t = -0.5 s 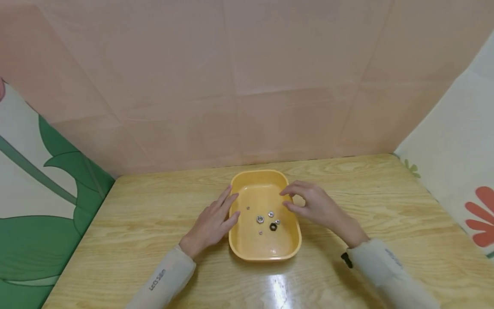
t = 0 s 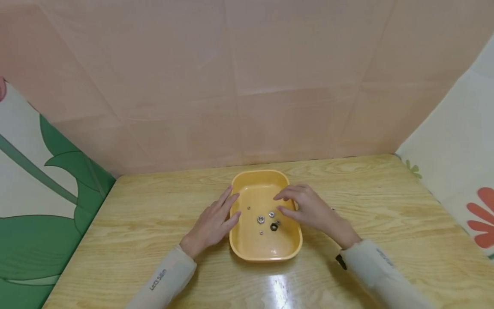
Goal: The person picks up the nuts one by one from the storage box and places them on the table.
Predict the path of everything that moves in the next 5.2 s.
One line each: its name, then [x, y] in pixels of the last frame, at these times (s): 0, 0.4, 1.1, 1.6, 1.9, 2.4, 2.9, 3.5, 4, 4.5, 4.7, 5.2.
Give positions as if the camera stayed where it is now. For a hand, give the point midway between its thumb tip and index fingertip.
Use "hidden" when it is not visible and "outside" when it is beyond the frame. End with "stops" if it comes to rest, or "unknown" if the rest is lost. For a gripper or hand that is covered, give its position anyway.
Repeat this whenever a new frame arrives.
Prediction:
silver hex nut: [272, 215] [272, 215] [272, 215] [272, 215] [272, 214] [271, 214] [272, 212] [272, 209] [274, 202] [283, 200] [289, 200] [298, 200]
right hand: [285, 205] [283, 207] [278, 210] [278, 215] [278, 216] [279, 217] [279, 216] [279, 213] [281, 205] [290, 202] [296, 202] [305, 201]

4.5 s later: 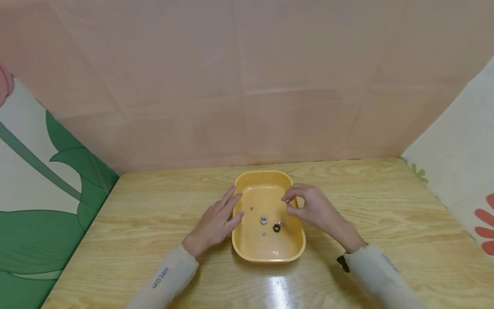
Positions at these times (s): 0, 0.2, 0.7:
silver hex nut: [288, 202] [294, 202] [303, 201]
right hand: [294, 204] [301, 204] [310, 203]

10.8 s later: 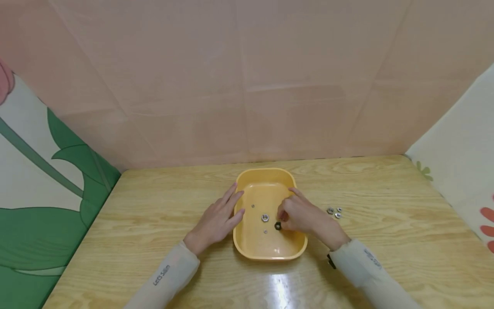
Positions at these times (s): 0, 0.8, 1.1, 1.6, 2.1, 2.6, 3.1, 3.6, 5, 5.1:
small silver hex nut: [281, 221] [279, 215] [279, 213] [280, 211] [285, 208] [290, 205] [297, 203] [308, 201] [330, 203] [330, 203]
right hand: [290, 224] [287, 218] [285, 216] [287, 213] [292, 211] [298, 208] [305, 206] [315, 203] [338, 204] [339, 205]

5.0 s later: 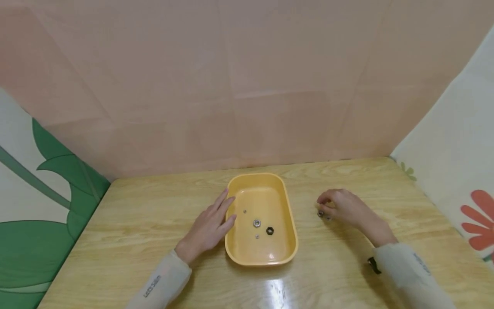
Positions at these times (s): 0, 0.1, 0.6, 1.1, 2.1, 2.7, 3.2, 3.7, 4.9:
right hand: [328, 206] [329, 207] [329, 209] [331, 210] [321, 199] [311, 198] [297, 200] [284, 203] [267, 209]

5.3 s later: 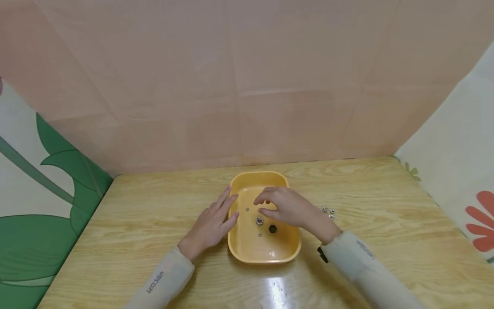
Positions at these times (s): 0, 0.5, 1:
right hand: [265, 209] [255, 207] [247, 192]

